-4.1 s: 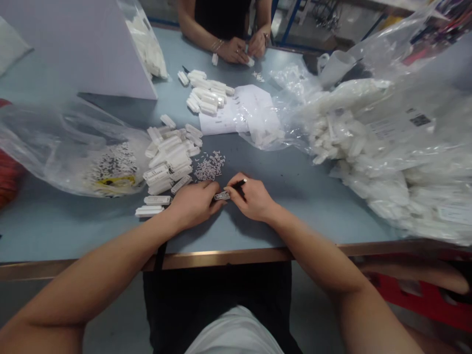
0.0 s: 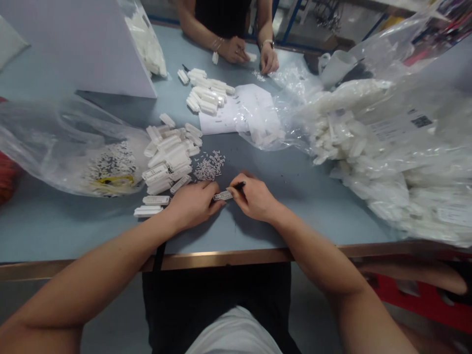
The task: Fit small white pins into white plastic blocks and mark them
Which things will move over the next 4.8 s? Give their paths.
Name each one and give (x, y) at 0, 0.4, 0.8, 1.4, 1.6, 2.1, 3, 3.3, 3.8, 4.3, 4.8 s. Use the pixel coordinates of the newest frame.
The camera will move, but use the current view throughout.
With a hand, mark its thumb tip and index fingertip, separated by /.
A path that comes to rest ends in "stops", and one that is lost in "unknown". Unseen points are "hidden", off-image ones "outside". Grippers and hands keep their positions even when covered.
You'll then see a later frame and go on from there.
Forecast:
black pen-like tool: (239, 185) (247, 179) (241, 183) (245, 180) (244, 181) (251, 176) (247, 179) (246, 181) (244, 182) (235, 188) (253, 172)
right hand: (231, 188)/(232, 191) (234, 183)/(237, 186) (232, 188)/(232, 189) (233, 184)/(234, 186) (233, 185)/(234, 187) (234, 183)/(237, 185) (234, 183)/(237, 186) (234, 185)/(235, 187) (233, 186)/(234, 188) (230, 190)/(231, 192) (240, 175)/(242, 178)

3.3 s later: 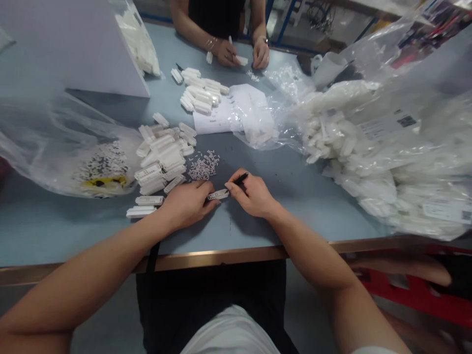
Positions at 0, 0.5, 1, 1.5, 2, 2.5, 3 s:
black pen-like tool: (240, 180) (238, 182) (230, 188) (248, 171) (248, 171) (242, 166) (239, 177)
left hand: (217, 200)/(210, 193) (217, 200)/(210, 194) (216, 200)/(209, 194) (217, 200)/(210, 194) (154, 151)/(140, 142) (186, 172)/(181, 157) (200, 185)/(202, 173)
right hand: (228, 184)/(230, 187) (227, 185)/(228, 187) (224, 190)/(225, 192) (234, 174)/(237, 178) (234, 172)/(237, 174) (247, 175)/(237, 173) (242, 141)/(231, 135)

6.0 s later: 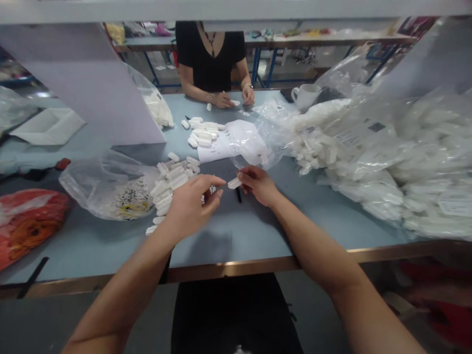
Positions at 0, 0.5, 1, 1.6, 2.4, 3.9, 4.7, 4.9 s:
white plastic block: (235, 183) (229, 202) (228, 204) (231, 215) stops
pinch of small white pins: hidden hidden hidden hidden hidden (224, 198) (237, 206) hidden
left hand: (219, 196)/(224, 190) (225, 207)/(230, 195) (227, 208)/(225, 205) (230, 219)/(226, 214) (203, 192)/(209, 191) (226, 196)/(224, 202) (229, 210)/(226, 210) (232, 230)/(227, 214)
right hand: (238, 174)/(239, 174) (230, 191)/(228, 187) (227, 192)/(223, 189) (240, 186)/(237, 186) (236, 188)/(232, 188) (230, 196)/(228, 200) (244, 205)/(240, 207) (246, 208)/(241, 211)

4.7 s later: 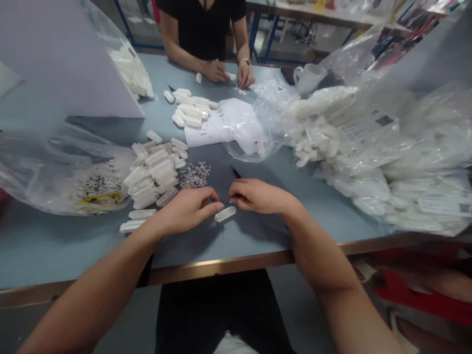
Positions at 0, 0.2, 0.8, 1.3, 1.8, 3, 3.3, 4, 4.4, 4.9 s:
white plastic block: (225, 213) (225, 213) (221, 209) (220, 210) (219, 210) (210, 211) stops
pinch of small white pins: (231, 201) hidden hidden hidden hidden hidden (208, 195) (207, 194) stops
left hand: (222, 205)/(217, 205) (224, 226)/(218, 208) (223, 214)/(216, 206) (223, 214)/(216, 207) (223, 213)/(215, 206) (206, 189)/(209, 182) (212, 187)/(211, 182) (209, 187)/(213, 180) (208, 182)/(212, 179) (207, 182)/(212, 179)
right hand: (238, 199)/(234, 202) (240, 202)/(235, 206) (228, 207)/(227, 209) (228, 208)/(231, 211) (228, 207)/(226, 209) (226, 185)/(219, 182) (212, 197)/(213, 198) (211, 198)/(213, 199) (213, 197)/(213, 199) (215, 196)/(214, 199)

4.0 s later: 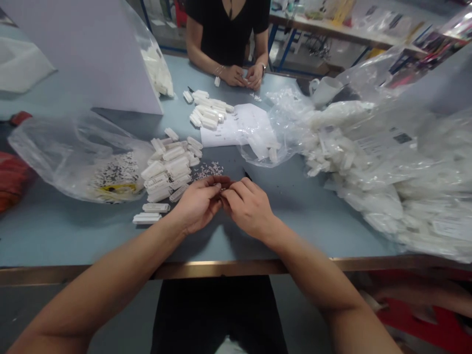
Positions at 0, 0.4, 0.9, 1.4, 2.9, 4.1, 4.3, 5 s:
pinch of small white pins: (221, 193) (220, 190) (221, 190) (222, 192) (220, 192) (230, 189) (231, 190) hidden
left hand: (223, 186)/(227, 180) (223, 181)/(227, 179) (222, 181)/(227, 179) (218, 178)/(224, 176) (219, 174)/(230, 182) (237, 187)/(232, 196) (231, 182)/(230, 190) (229, 213)/(223, 206)
right hand: (224, 197)/(224, 198) (226, 197)/(225, 199) (228, 196)/(225, 199) (228, 191)/(228, 194) (227, 196)/(228, 199) (237, 190)/(232, 191) (239, 192)/(233, 195) (236, 204)/(235, 208)

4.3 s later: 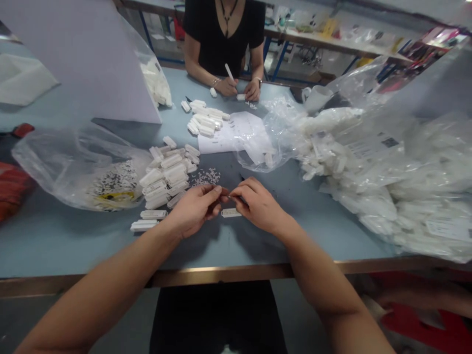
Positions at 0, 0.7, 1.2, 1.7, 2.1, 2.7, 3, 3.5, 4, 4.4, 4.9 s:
pinch of small white pins: (228, 196) hidden hidden hidden hidden (220, 195) (217, 196) (219, 195) (232, 194) (230, 194) hidden
left hand: (227, 188)/(227, 195) (227, 218)/(221, 212) (228, 218)/(223, 213) (227, 215)/(223, 211) (222, 195)/(221, 196) (216, 188)/(222, 186) (216, 188)/(223, 184) (217, 185)/(223, 184) (230, 200)/(228, 195) (227, 198)/(228, 197) (228, 215)/(223, 200)
right hand: (236, 198)/(231, 200) (234, 210)/(233, 214) (237, 215)/(233, 215) (250, 186)/(246, 179) (253, 186)/(243, 181) (228, 197)/(223, 196) (222, 202)/(221, 201) (230, 197)/(228, 201) (235, 194)/(235, 197) (233, 195)/(232, 197) (242, 203)/(238, 205)

